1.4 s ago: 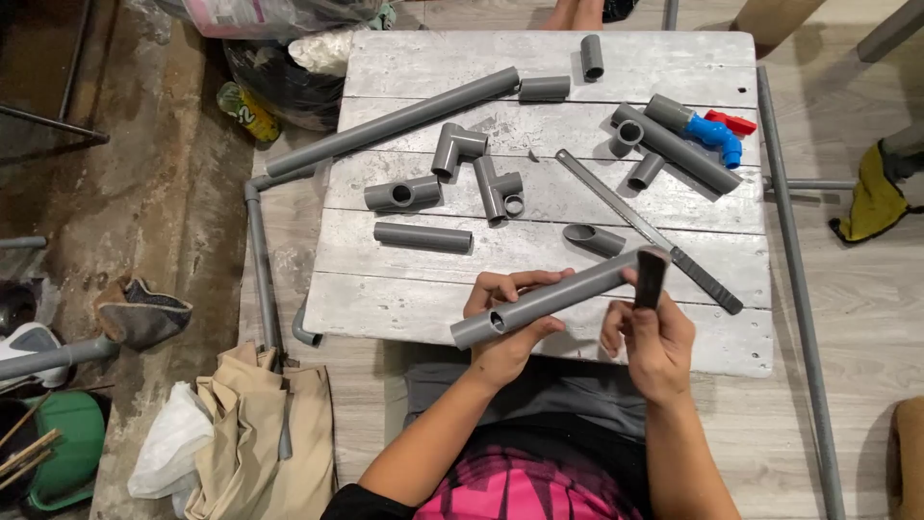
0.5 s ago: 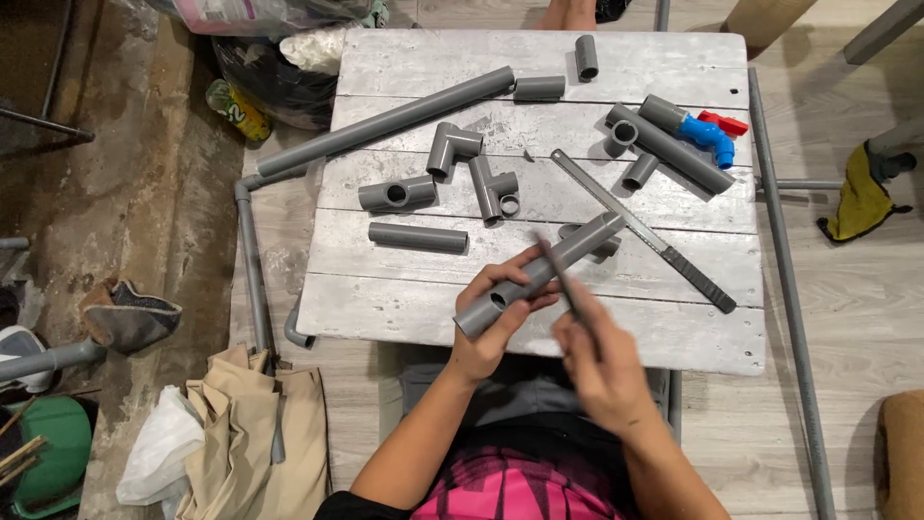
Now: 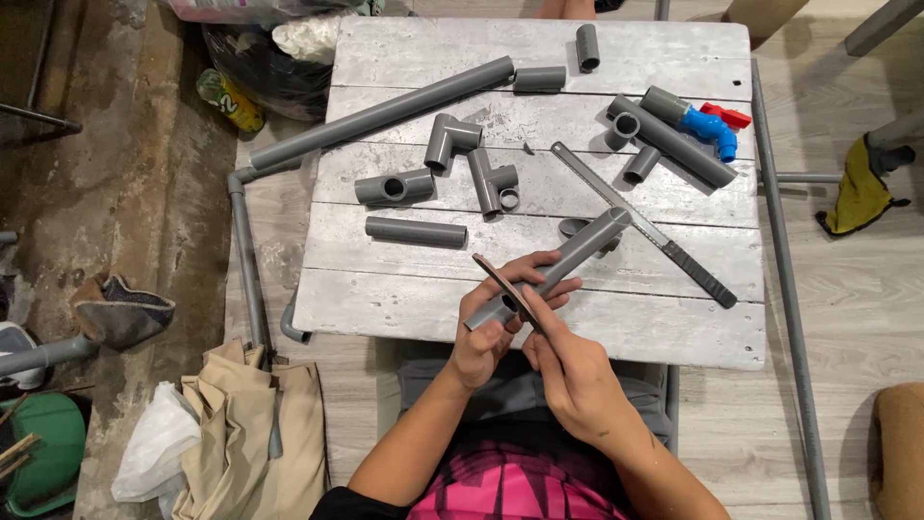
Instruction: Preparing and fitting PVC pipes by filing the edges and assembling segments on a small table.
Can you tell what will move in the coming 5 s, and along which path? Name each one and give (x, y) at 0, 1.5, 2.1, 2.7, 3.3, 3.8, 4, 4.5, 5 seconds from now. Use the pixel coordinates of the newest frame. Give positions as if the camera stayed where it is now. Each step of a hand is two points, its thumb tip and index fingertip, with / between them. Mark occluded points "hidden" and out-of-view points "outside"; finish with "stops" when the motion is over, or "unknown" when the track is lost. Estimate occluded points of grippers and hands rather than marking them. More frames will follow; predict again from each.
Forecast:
grey PVC pipe with side hole and angled end: (552, 269) (540, 266) (543, 277) (535, 275) (546, 280) (570, 289) (579, 295) (582, 307) (585, 312)
dark flat hand file: (510, 293) (518, 307) (516, 299) (517, 296) (525, 291) (539, 296) (550, 303) (555, 299) (558, 312)
left hand: (505, 326)/(544, 284) (527, 332)/(548, 296) (535, 338)/(556, 302) (533, 338)/(547, 299) (546, 339)/(560, 304) (571, 348)/(588, 320) (585, 359)/(599, 318) (589, 363)/(603, 319) (589, 373)/(609, 318)
right hand: (539, 345)/(526, 290) (546, 356)/(534, 304) (542, 352)/(531, 297) (538, 352)/(528, 297) (547, 347)/(536, 293) (558, 347)/(547, 290) (564, 352)/(558, 295) (564, 351)/(565, 291) (575, 355)/(556, 285)

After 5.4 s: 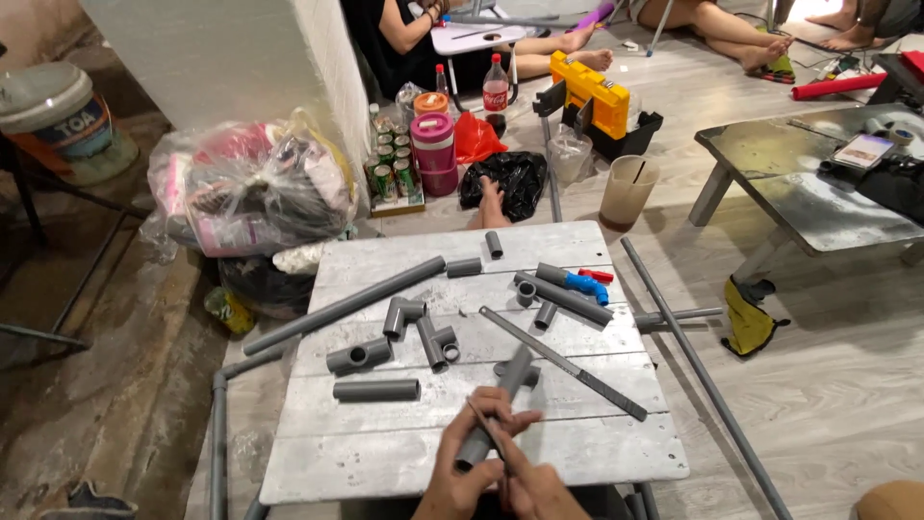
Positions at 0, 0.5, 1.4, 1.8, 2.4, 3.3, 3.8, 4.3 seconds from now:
grey PVC pipe with side hole and angled end: (495, 404) (516, 407) (533, 424) (533, 428) (519, 438) (489, 424) (479, 414) (486, 406)
dark flat hand file: (492, 436) (508, 433) (524, 431) (520, 428) (500, 422) (481, 430) (525, 426) (527, 430)
left hand: (497, 469)/(510, 425) (517, 467)/(536, 417) (532, 490)/(546, 417) (531, 490)/(545, 423) (522, 501)/(533, 437) (494, 481)/(497, 427) (450, 461)/(477, 410) (424, 450)/(454, 395)
right hand: (499, 473)/(489, 421) (498, 497)/(507, 413) (503, 498)/(523, 407) (513, 503)/(525, 404) (507, 502)/(499, 403) (488, 508)/(476, 411) (503, 473)/(523, 390) (519, 474)/(525, 407)

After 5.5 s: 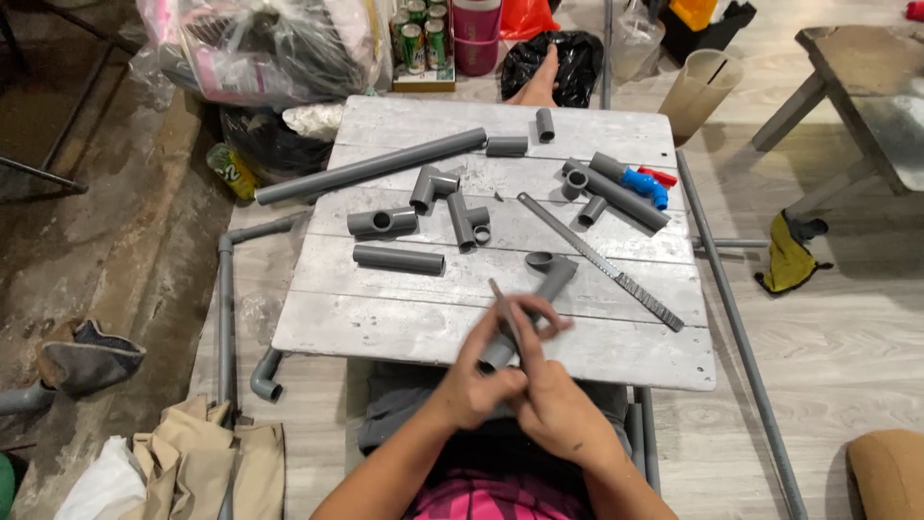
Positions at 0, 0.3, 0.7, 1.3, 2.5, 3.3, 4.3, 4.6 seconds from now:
grey PVC pipe with side hole and angled end: (528, 316) (530, 317) (516, 302) (511, 303) (447, 271) (478, 282) (457, 281) (457, 281)
dark flat hand file: (510, 326) (510, 315) (506, 328) (508, 341) (500, 347) (501, 351) (495, 341) (511, 336)
left hand: (528, 371)/(543, 313) (526, 369)/(543, 316) (518, 352)/(533, 302) (510, 354)/(528, 304) (421, 321)/(430, 278) (446, 323)/(465, 286) (431, 322)/(443, 286) (432, 317)/(438, 301)
right hand: (512, 387)/(510, 305) (510, 379)/(511, 298) (505, 382)/(503, 303) (498, 388)/(507, 314) (518, 373)/(490, 329) (506, 364)/(486, 339) (504, 355)/(488, 328) (503, 350)/(503, 345)

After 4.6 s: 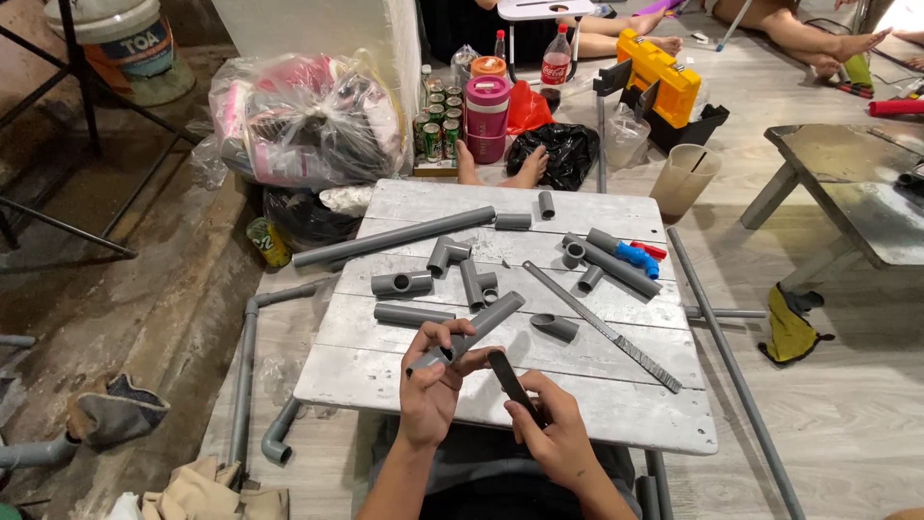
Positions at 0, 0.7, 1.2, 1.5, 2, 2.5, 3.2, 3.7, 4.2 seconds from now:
grey PVC pipe with side hole and angled end: (466, 334) (487, 338) (517, 367) (536, 371) (547, 364) (538, 367) (537, 369) (549, 365) (532, 329)
dark flat hand file: (515, 389) (540, 390) (566, 386) (578, 387) (595, 382) (587, 382) (585, 376) (597, 381) (568, 367)
left hand: (444, 365)/(449, 351) (432, 349)/(431, 356) (458, 352)/(460, 362) (487, 363)/(483, 371) (482, 364)/(487, 370) (499, 369)/(500, 374) (509, 387)/(507, 384) (504, 365)/(535, 361) (493, 358)/(521, 329)
right hand: (508, 402)/(508, 398) (534, 400)/(511, 386) (535, 390)/(541, 347) (540, 385)/(543, 359) (550, 378)/(556, 360) (540, 380)/(548, 362) (541, 379)/(546, 358) (552, 377)/(557, 357) (548, 373)/(561, 327)

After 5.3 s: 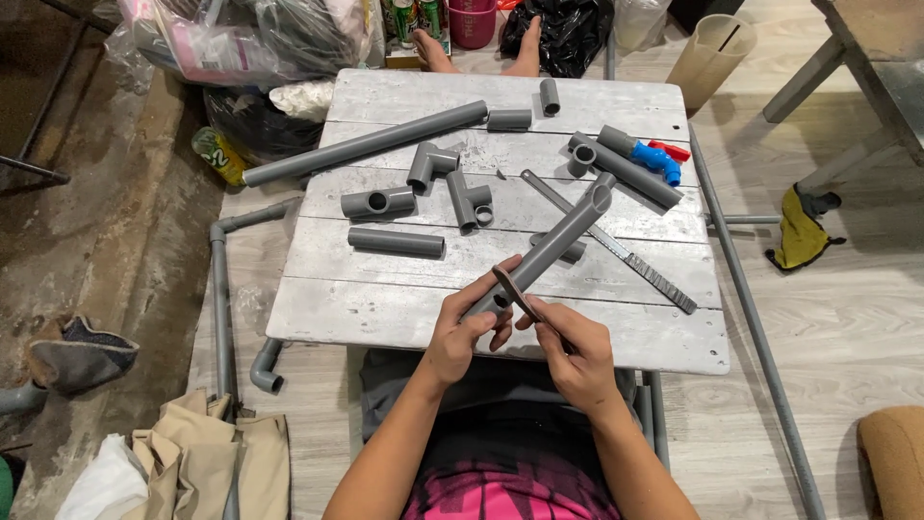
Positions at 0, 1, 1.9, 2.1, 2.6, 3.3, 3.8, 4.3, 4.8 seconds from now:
grey PVC pipe with side hole and angled end: (543, 254) (521, 251) (526, 263) (540, 287) (482, 300) (482, 327) (509, 312) (510, 314) (485, 297)
dark flat hand file: (525, 305) (515, 295) (513, 298) (532, 283) (568, 296) (537, 310) (525, 314) (516, 315) (543, 311)
left hand: (496, 315)/(519, 255) (508, 304)/(511, 248) (503, 311)/(520, 267) (512, 323)/(526, 281) (472, 293)/(480, 282) (483, 306)/(495, 277) (503, 328)/(524, 278) (516, 337)/(533, 286) (498, 310)/(500, 261)
right hand: (537, 322)/(523, 298) (527, 322)/(518, 299) (534, 324)/(519, 299) (546, 315)/(538, 287) (564, 317)/(571, 285) (552, 327)/(534, 300) (543, 326)/(533, 310) (544, 323)/(534, 317) (565, 318)/(555, 312)

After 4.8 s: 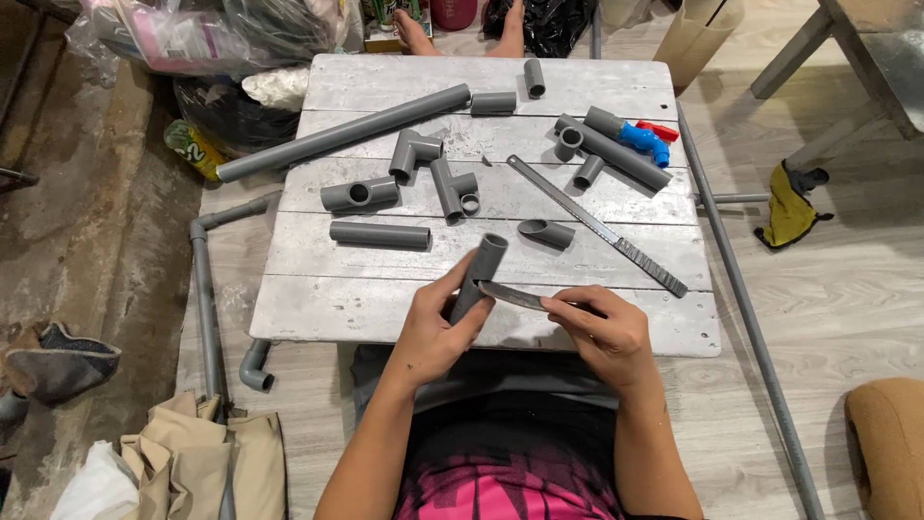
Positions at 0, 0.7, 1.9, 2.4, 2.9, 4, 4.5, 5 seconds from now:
grey PVC pipe with side hole and angled end: (472, 289) (473, 284) (477, 287) (463, 277) (464, 279) (469, 275) (461, 269) (429, 267)
dark flat hand file: (531, 302) (530, 300) (532, 304) (508, 300) (512, 297) (505, 298) (495, 292) (522, 303)
left hand: (486, 302)/(486, 251) (485, 290)/(484, 235) (483, 290)/(488, 240) (479, 284)/(469, 226) (476, 287)/(472, 228) (478, 287)/(478, 235) (470, 281)/(462, 225) (449, 277)/(448, 238)
right hand: (554, 307)/(544, 302) (556, 309)/(537, 300) (547, 316)/(529, 301) (524, 316)/(506, 295) (542, 315)/(518, 297) (526, 323)/(503, 292) (520, 325)/(496, 289) (542, 332)/(521, 293)

